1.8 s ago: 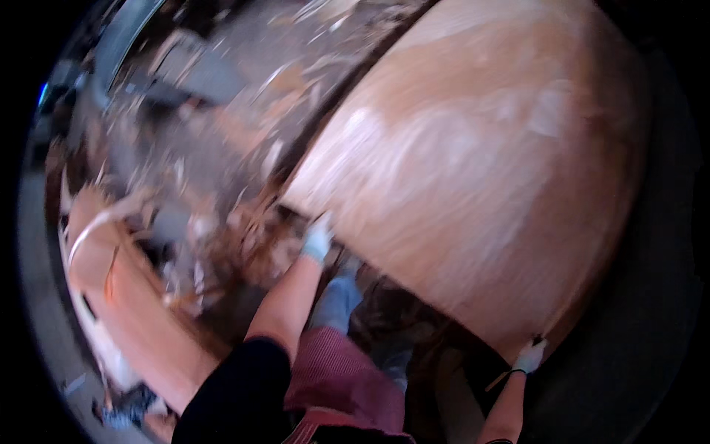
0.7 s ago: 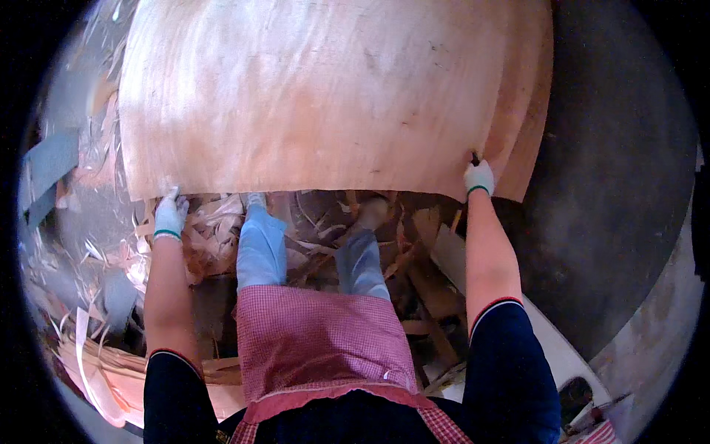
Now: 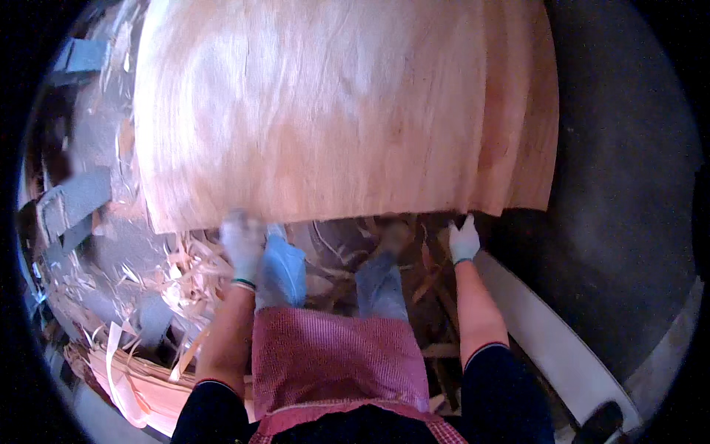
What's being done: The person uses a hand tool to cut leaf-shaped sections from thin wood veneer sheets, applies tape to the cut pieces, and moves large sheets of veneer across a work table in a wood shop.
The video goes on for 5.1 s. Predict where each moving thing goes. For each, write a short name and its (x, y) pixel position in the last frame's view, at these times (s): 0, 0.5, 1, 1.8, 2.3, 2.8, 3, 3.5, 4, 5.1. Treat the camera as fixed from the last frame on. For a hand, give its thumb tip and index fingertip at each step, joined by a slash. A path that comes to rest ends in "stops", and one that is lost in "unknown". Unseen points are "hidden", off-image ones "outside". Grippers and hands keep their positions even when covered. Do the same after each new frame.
large wood veneer sheet: (327, 100) (342, 41) (357, 10) outside stops
long bamboo stick: hidden (507, 227) (571, 110) hidden hidden hidden (36, 251) (61, 331) (55, 251) (81, 255)
black hand knife: (466, 218) hidden hidden (278, 323) (292, 310) (237, 314) (182, 328) (75, 287) (80, 358) hidden
left hand: (250, 219)/(239, 210) (286, 212)/(268, 188) (285, 217)/(270, 202) (223, 106)/(279, 123) (76, 186)/(95, 194) (136, 376)/(148, 370) (172, 426)/(174, 421) (129, 418)/(126, 419) (121, 413)/(119, 414) (154, 426)/(155, 427)
right hand: (456, 220)/(471, 214) (500, 247)/(509, 246) (551, 246)/(558, 249) (278, 330)/(285, 309) (276, 317)/(288, 303) (211, 319)/(224, 308) (138, 308)/(154, 299) (41, 243)/(50, 256) (76, 360)/(81, 358) (111, 332)/(117, 327)

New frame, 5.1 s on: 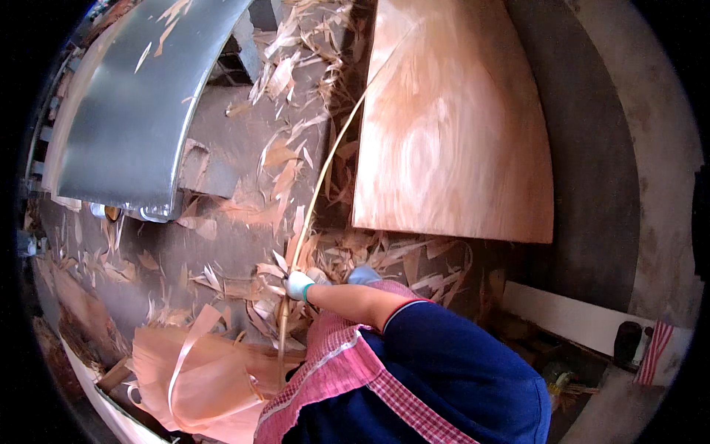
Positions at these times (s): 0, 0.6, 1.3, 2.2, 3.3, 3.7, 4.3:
long bamboo stick: (314, 200) (374, 165) (401, 230) (361, 155) (76, 235) (52, 228) (45, 193)
black hand knife: hidden (367, 177) hidden (338, 201) (114, 137) (61, 191) (53, 191)
left hand: (278, 406)/(277, 408) (297, 318)/(293, 319) (307, 337)/(302, 339) (305, 333)/(301, 333) (101, 364)/(97, 359) (98, 368)/(95, 366) (61, 285)/(64, 288)
right hand: (284, 284)/(289, 283) (362, 175)/(360, 185) (374, 240)/(374, 246) (334, 196)/(339, 202) (104, 110)/(106, 113) (53, 177)/(56, 179) (51, 196)/(53, 193)

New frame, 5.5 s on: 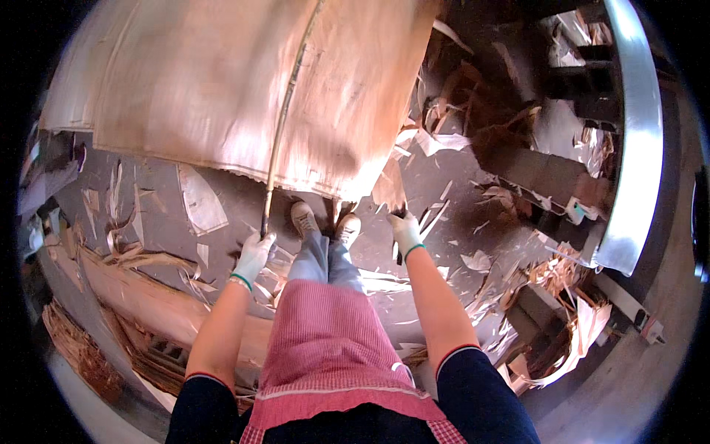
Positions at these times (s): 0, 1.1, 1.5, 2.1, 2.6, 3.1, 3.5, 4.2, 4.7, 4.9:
long bamboo stick: (294, 78) (296, 60) (245, 196) (239, 184) (233, 175) (249, 352) outside (606, 372) (628, 328) (634, 314)
black hand knife: (399, 222) (400, 189) (210, 146) (167, 138) (228, 131) (261, 143) (566, 426) (653, 329) (657, 293) (657, 287)
large wood veneer sheet: (261, 83) (254, 69) outside (187, 1) (170, 9) hidden outside (672, 181) (680, 208) (676, 212)
left hand: (274, 235)/(275, 241) (269, 236)/(269, 243) (248, 215)/(241, 221) (241, 202)/(244, 200) (235, 202)/(236, 202) (144, 212)/(158, 209) (130, 222)/(143, 205) (384, 163)/(383, 150) (641, 235)/(638, 226) (628, 254)/(626, 245)
right hand: (388, 214)/(393, 213) (394, 188)/(394, 183) (209, 158)/(212, 142) (162, 150)/(173, 143) (211, 131)/(238, 130) (219, 128)/(218, 135) (550, 420)/(541, 419) (649, 324)/(645, 321) (654, 288)/(653, 290) (654, 282)/(653, 284)

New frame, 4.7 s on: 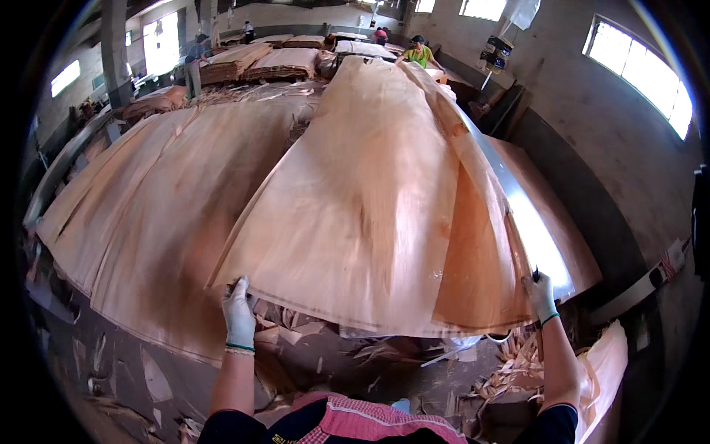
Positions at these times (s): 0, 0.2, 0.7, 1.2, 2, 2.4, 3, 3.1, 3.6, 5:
long bamboo stick: (540, 344) (552, 321) hidden hidden (551, 313) (553, 300) (551, 234) (551, 228) (552, 194) (557, 194)
black hand knife: (536, 275) (550, 268) (546, 262) (536, 279) (550, 341) (552, 307) (539, 303) (536, 302) (523, 297) (557, 370)
large wood veneer sheet: (372, 211) (390, 211) (413, 201) (406, 210) (427, 209) (429, 203) (457, 227) (464, 231) (497, 219) (497, 219)
left hand: (243, 280)/(244, 278) (289, 301)/(289, 298) (354, 319)/(352, 318) (358, 324)/(357, 324) (432, 314)/(415, 302) (434, 311)/(415, 300) (427, 311)/(410, 299) (451, 299)/(437, 285) (473, 288)/(470, 292) (471, 269)/(471, 259)
right hand: (523, 278)/(525, 282) (539, 271)/(541, 274) (537, 262)/(539, 265) (534, 280)/(538, 279) (549, 338)/(552, 337) (551, 308)/(554, 306) (578, 321)/(579, 315) (558, 305)/(558, 299) (522, 300)/(519, 303) (555, 364)/(552, 364)

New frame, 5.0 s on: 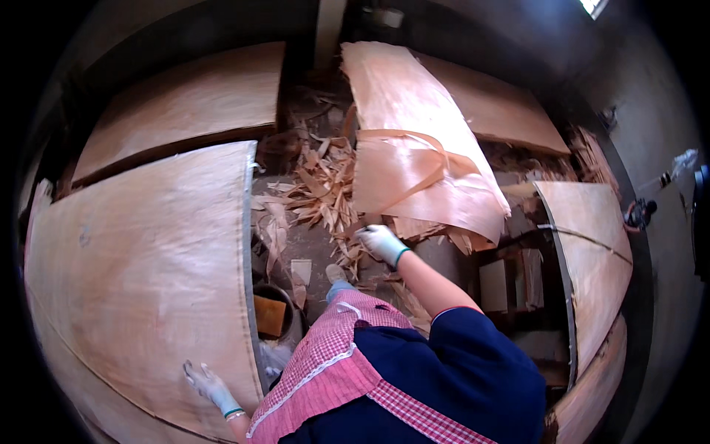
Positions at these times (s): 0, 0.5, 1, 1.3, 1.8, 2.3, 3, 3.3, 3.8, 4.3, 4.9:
black hand knife: (364, 231) (444, 158) (462, 103) (499, 82) hidden hidden hidden (303, 13) (190, 51) (160, 72) (73, 140)
small pinkish veneer piece: (422, 183) (422, 183) (419, 124) (414, 134) (417, 159) (414, 118) (380, 118) (304, 5) (160, 60) (51, 192) (60, 193)
narrow veneer strip: (435, 150) (433, 138) (445, 75) (456, 46) (593, 191) hidden hidden hidden hidden hidden hidden
left hand: (200, 371)/(186, 367) (253, 220)/(246, 213) (341, 148)/(328, 135) (363, 135)/(358, 117) (374, 110)/(377, 109) (381, 57)/(380, 63) (345, 79)/(336, 60) (308, 36)/(283, 28) (136, 71)/(137, 77) unknown
right hand: (353, 234)/(351, 237) (438, 159)/(450, 156) (456, 104)/(455, 98) (490, 84)/(490, 80) (607, 247)/(619, 247) (460, 225)/(449, 232) (442, 51)/(448, 50) (292, 16)/(296, 12) (188, 56)/(179, 53) (160, 77)/(157, 78) (61, 137)/(61, 148)

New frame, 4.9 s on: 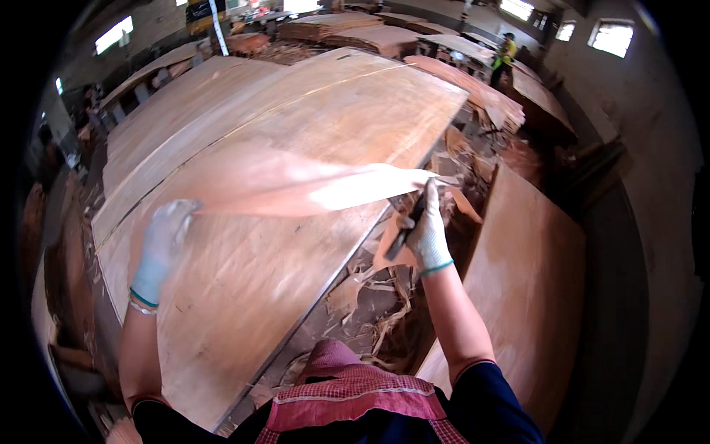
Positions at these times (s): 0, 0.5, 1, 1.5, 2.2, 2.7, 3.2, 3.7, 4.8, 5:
black hand knife: (408, 225) (374, 135) (472, 117) (516, 139) (473, 80) (460, 93) (459, 91) (460, 95) (464, 84) (461, 86)
small pinkish veneer piece: (300, 189) (291, 162) (400, 108) (451, 75) (394, 53) (407, 100) (434, 97) stops
left hand: (183, 219)/(190, 206) (287, 214)/(264, 180) (357, 117)/(363, 103) (451, 29)/(445, 29) (364, 52)/(365, 54) (405, 111)/(402, 111) (437, 115)/(435, 117) (438, 120)/(435, 125) (440, 96)/(436, 94) (440, 95)/(436, 93)
right hand: (428, 183)/(407, 186) (374, 110)/(372, 115) (477, 101)/(476, 102) (510, 131)/(504, 132) (470, 72)/(467, 76) (463, 81)/(456, 85) (457, 92)/(458, 92) (461, 95)/(460, 97) (459, 82)/(460, 85) (458, 85)/(460, 88)

